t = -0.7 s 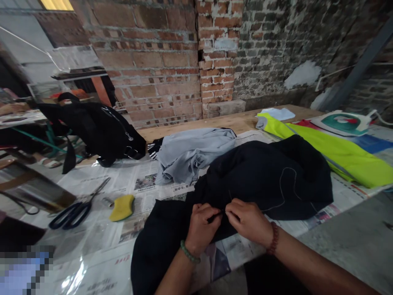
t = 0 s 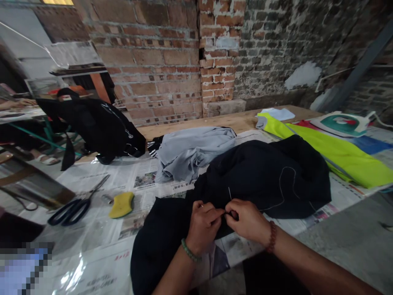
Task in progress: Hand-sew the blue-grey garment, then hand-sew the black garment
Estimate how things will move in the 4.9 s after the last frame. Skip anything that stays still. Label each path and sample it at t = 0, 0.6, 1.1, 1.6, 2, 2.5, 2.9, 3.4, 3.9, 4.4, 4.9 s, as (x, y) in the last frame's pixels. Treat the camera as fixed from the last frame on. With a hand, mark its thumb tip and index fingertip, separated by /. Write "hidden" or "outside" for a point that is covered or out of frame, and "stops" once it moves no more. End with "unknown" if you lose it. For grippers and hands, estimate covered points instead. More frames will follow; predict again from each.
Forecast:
sewing needle with thread: (230, 194) (228, 197) (231, 194) (229, 195) (227, 196) (227, 195) (243, 176) (327, 215) hidden hidden hidden
left hand: (218, 214)/(227, 215) (220, 215)/(227, 217) (220, 213)/(226, 215) (221, 213)/(227, 215) (220, 213)/(224, 216) (220, 212)/(225, 217) (216, 212)/(220, 213) (197, 200)/(201, 190) outside unknown
right hand: (229, 214)/(228, 216) (230, 213)/(230, 219) (231, 214)/(229, 218) (228, 216)/(230, 219) (230, 214)/(230, 220) (231, 213)/(230, 219) (244, 189)/(246, 194) (333, 245)/(347, 259) (253, 285)/outside (259, 254)/(248, 254) (260, 210)/(247, 198)

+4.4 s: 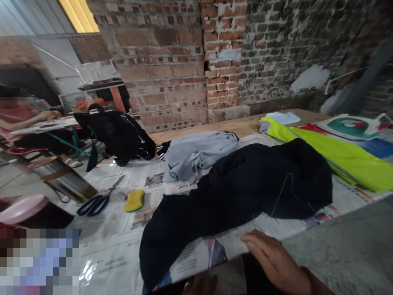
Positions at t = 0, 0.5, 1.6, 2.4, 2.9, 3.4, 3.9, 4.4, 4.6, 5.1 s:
black garment: (241, 183) (241, 183) (241, 183) (241, 183) (241, 183) (241, 183) (242, 196) (238, 189) (239, 179) (241, 179)
sewing needle with thread: hidden hidden (276, 189) (276, 188) (274, 189) hidden hidden hidden hidden (241, 181)
right hand: (251, 245)/(242, 245) (254, 207)/(242, 195) (273, 201)/(265, 197) (273, 200)/(264, 195) (272, 200)/(262, 196) (270, 200)/(271, 182) (241, 201)/(233, 184) (241, 202)/(233, 186) (236, 167)/(231, 154) (246, 179)/(239, 167)

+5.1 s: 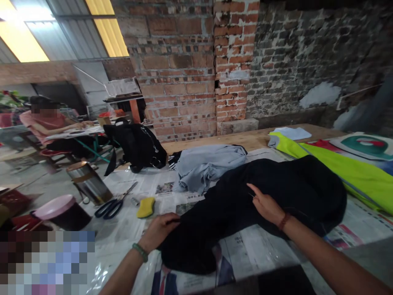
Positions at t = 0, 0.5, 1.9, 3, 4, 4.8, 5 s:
sewing needle with thread: (251, 195) (256, 197) (228, 215) (223, 211) (226, 151) (223, 212) (223, 213)
left hand: (178, 216)/(181, 217) (155, 217)/(170, 206) (221, 214)/(225, 213) (220, 218)/(225, 216) (219, 217)/(221, 217) stops
right hand: (256, 193)/(248, 181) (261, 200)/(257, 198) (232, 222)/(229, 226) (224, 210)/(223, 212) (225, 155)/(224, 157) (228, 209)/(222, 212) (228, 209)/(222, 213)

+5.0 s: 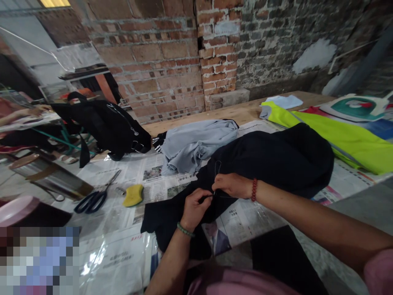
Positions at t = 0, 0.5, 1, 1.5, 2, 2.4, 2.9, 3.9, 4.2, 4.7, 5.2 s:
sewing needle with thread: (214, 192) (211, 190) (212, 190) (212, 194) (216, 177) (224, 192) (218, 189) (215, 200) (216, 198) (213, 190) (206, 163)
left hand: (210, 197)/(213, 198) (211, 196)/(215, 196) (209, 197)/(211, 193) (211, 198)/(211, 190) (184, 203)/(184, 198) (192, 236)/(198, 228) (180, 218)/(191, 210) (215, 205)/(219, 207) (215, 203)/(216, 207) (212, 201)/(212, 206) (213, 203)/(213, 204)
right hand: (219, 187)/(213, 192) (212, 188)/(203, 182) (223, 204)/(215, 200) (217, 200)/(214, 199) (220, 181)/(216, 181) (227, 198)/(223, 199) (222, 193)/(216, 194) (219, 199)/(217, 202) (220, 194)/(218, 197) (219, 184)/(218, 187) (207, 165)/(205, 164)

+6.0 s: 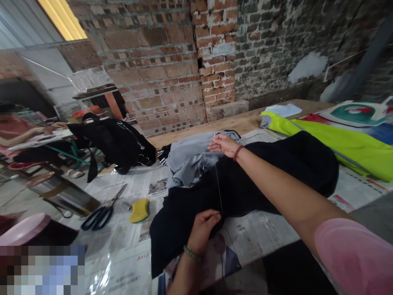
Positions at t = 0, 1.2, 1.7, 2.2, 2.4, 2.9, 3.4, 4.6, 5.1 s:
sewing needle with thread: (214, 137) (225, 219) (224, 217) (224, 215) (222, 214) (221, 209) (218, 203) (212, 153) (210, 144)
right hand: (212, 141)/(213, 140) (229, 222)/(227, 230) (229, 222)/(228, 230) (228, 219)/(229, 228) (236, 201)/(232, 201) (229, 206)/(219, 202) (218, 202)/(219, 205) (211, 156)/(211, 156) (211, 146)/(208, 146)

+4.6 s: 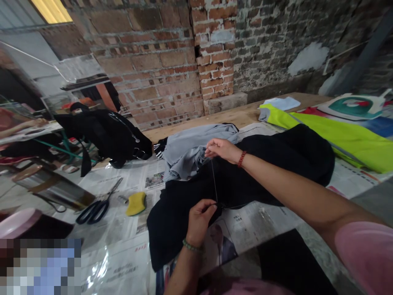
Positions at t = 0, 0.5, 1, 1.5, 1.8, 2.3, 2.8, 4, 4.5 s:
sewing needle with thread: (208, 146) (207, 136) (217, 195) (221, 213) (222, 213) (219, 214) (217, 213) (209, 213) (207, 212)
left hand: (216, 206)/(216, 205) (217, 206)/(216, 205) (218, 213)/(221, 208) (208, 226)/(215, 221) (211, 224)/(218, 218) (211, 223)/(218, 217) (212, 222)/(219, 218) (208, 214)/(210, 216) (207, 213)/(209, 217)
right hand: (208, 148)/(208, 148) (208, 139)/(205, 139) (217, 188)/(212, 190) (230, 210)/(220, 211) (231, 209)/(222, 211) (230, 212)/(221, 214) (223, 211)/(209, 205) (213, 214)/(210, 216) (214, 217)/(208, 220)

